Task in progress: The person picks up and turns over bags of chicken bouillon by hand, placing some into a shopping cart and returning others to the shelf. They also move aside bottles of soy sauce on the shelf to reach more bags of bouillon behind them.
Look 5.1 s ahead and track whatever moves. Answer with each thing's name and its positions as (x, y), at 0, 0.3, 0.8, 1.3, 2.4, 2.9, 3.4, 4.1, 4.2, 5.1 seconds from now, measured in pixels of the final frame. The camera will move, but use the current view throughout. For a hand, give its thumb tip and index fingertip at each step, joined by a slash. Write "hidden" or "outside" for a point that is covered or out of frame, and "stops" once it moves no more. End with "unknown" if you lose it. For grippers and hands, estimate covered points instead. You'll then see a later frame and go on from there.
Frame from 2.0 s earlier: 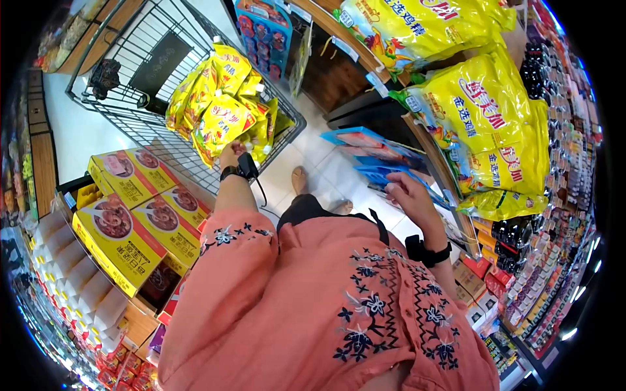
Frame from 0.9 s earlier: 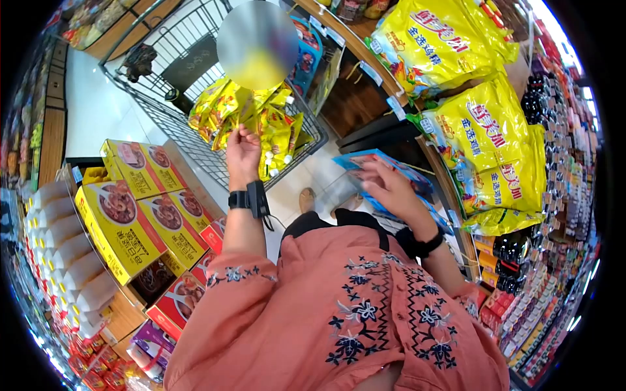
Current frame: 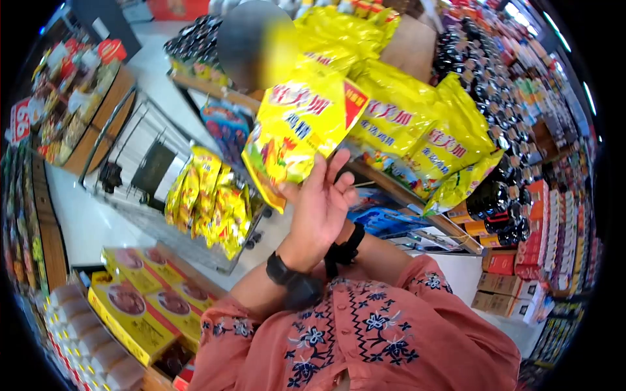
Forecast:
yellow spouted chicken bouillon pouch: (298, 127) (324, 114) (324, 132) (313, 148) (338, 145) (381, 79) (451, 44) (452, 63) (453, 67) (458, 84)
left hand: (313, 161)/(331, 152) (360, 157)/(385, 151) (261, 139)/(265, 136) (281, 154)/(289, 147) (308, 148)/(313, 144) (358, 55)/(356, 62) (459, 23)/(438, 11) (449, 83)/(434, 71) (448, 88)/(429, 76) (448, 105)/(429, 87)
right hand: (291, 181)/(283, 167) (319, 167)/(309, 154) (339, 178)/(323, 162) (338, 193)/(321, 177) (372, 184)/(354, 168) (418, 121)/(401, 111) (461, 64)/(455, 60) (449, 79)/(452, 81) (448, 81)/(449, 83) (459, 94)/(462, 101)

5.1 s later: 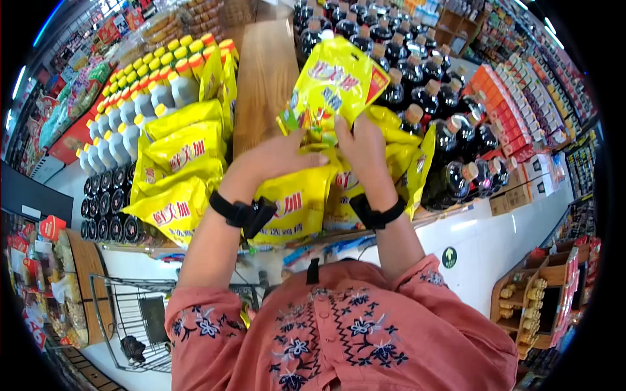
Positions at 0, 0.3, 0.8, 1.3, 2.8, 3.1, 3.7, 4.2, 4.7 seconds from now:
yellow spouted chicken bouillon pouch: hidden hidden hidden hidden (179, 325) (166, 345) (252, 341) (311, 310) (306, 307)
left hand: (328, 163)/(300, 134) (318, 151)/(297, 123) (233, 190)/(231, 172) (144, 269)/(149, 260) (181, 321)/(187, 323) (164, 359)/(167, 352) (222, 377)/(211, 354) (271, 352)/(270, 314) (326, 343)/(308, 319)
right hand: (337, 121)/(347, 121) (344, 118)/(356, 119) (345, 108)/(354, 104) (358, 104)/(373, 78) (224, 289)/(227, 290) (226, 305)/(224, 300) (286, 334)/(265, 316) (348, 306)/(328, 290) (350, 303)/(330, 283)

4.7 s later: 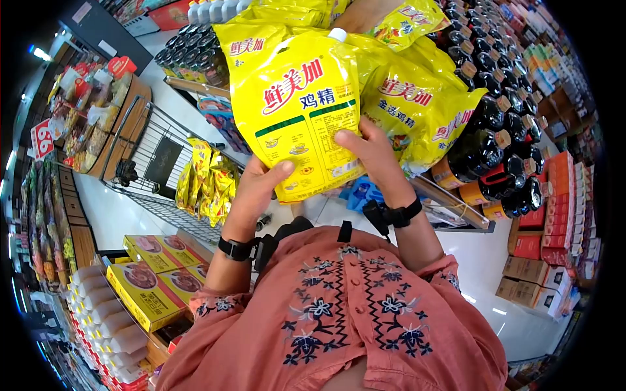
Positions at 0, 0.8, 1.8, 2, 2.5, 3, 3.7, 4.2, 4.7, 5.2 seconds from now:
yellow spouted chicken bouillon pouch: (408, 24) (408, 24) (408, 24) (408, 24) (408, 24) (408, 24) (408, 24) (408, 24) (408, 24) (433, 34)
yellow spouted chicken bouillon pouch: (299, 113) (293, 113) (385, 82) (386, 92) (370, 81) (385, 33) outside outside (378, 2) (379, 7)
left hand: (290, 163)/(292, 141) (284, 155)/(283, 137) (367, 161)/(367, 116) (345, 125)/(337, 83) (328, 96)/(321, 81) (325, 35)/(321, 19) outside (358, 11)/outside (362, 27)/(369, 19) (363, 37)/(369, 33)
right hand: (337, 132)/(332, 121) (354, 132)/(357, 119) (373, 127)/(360, 112) (385, 130)/(375, 113) (382, 114)/(369, 103) (375, 57)/(377, 50) outside (365, 2)/(372, 6) (383, 18)/(390, 23) (418, 34)/(436, 41)

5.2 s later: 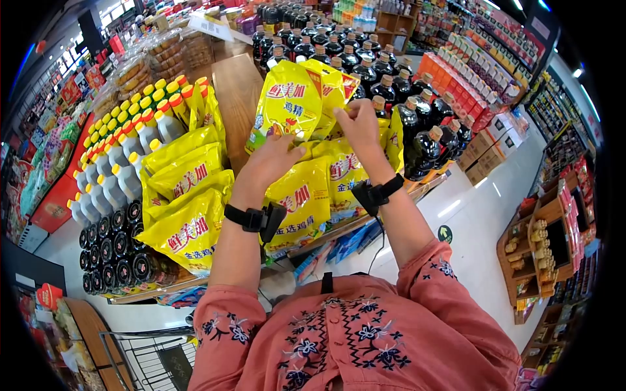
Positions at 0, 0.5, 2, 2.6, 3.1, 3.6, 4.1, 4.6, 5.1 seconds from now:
yellow spouted chicken bouillon pouch: (333, 94) (323, 85) (287, 85) hidden hidden (305, 34) outside (250, 25) (251, 41)
yellow spouted chicken bouillon pouch: (289, 106) (288, 105) (262, 99) (277, 141) (280, 137) (262, 69) outside (244, 27) (246, 44)
left hand: (301, 151)/(293, 139) (302, 151)/(289, 140) (283, 146)/(254, 124) (211, 156)/(205, 142) (204, 175)/(197, 161) (232, 164)/(222, 148) (239, 166)/(233, 151) (228, 154)/(232, 151) (226, 152)/(229, 154)
right hand: (337, 110)/(352, 105) (313, 109)/(322, 114) (272, 115)/(293, 124) (277, 119)/(273, 107) (285, 108)/(285, 99) (279, 61)/(282, 63) outside (252, 28)/(255, 29) (254, 46)/(256, 45)

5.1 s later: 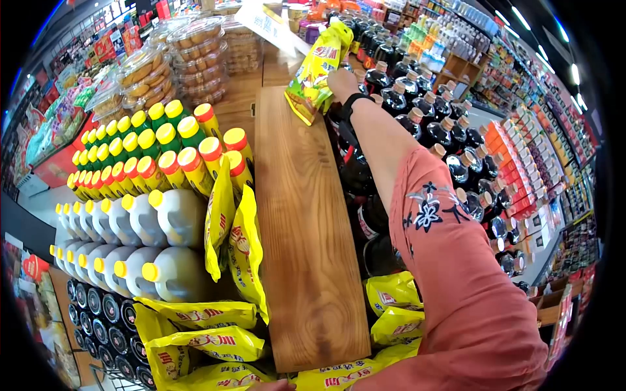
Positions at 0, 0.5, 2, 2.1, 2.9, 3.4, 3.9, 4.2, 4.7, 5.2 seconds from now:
left hand: outside/(283, 382) outside/(284, 382) outside outside outside outside outside outside outside unknown

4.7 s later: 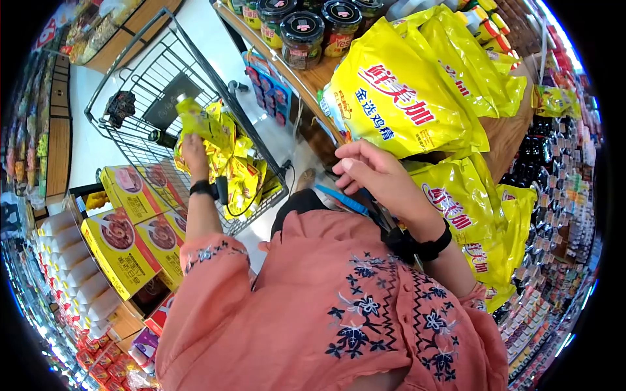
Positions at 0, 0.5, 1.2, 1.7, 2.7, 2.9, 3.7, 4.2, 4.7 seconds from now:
yellow spouted chicken bouillon pouch: (203, 125) (245, 48) (573, 142) (568, 154) (584, 170) hidden hidden (550, 83) (549, 89)
left hand: (195, 134)/(196, 135) (185, 27)/(215, 17) (536, 122)/(518, 87) (550, 153)/(534, 118) (556, 138)/(546, 113) (554, 110)/(544, 81) (508, 18)/(491, 1) (486, 9)/outside (482, 13)/(463, 8)
right hand: (346, 162)/(339, 158) (290, 159)/(331, 70) (563, 214)/(559, 174) (548, 191)/(538, 166) (582, 208)/(570, 174) (591, 179)/(574, 162) (577, 89)/(571, 90) (543, 87)/(542, 90) (539, 94)/(537, 94)

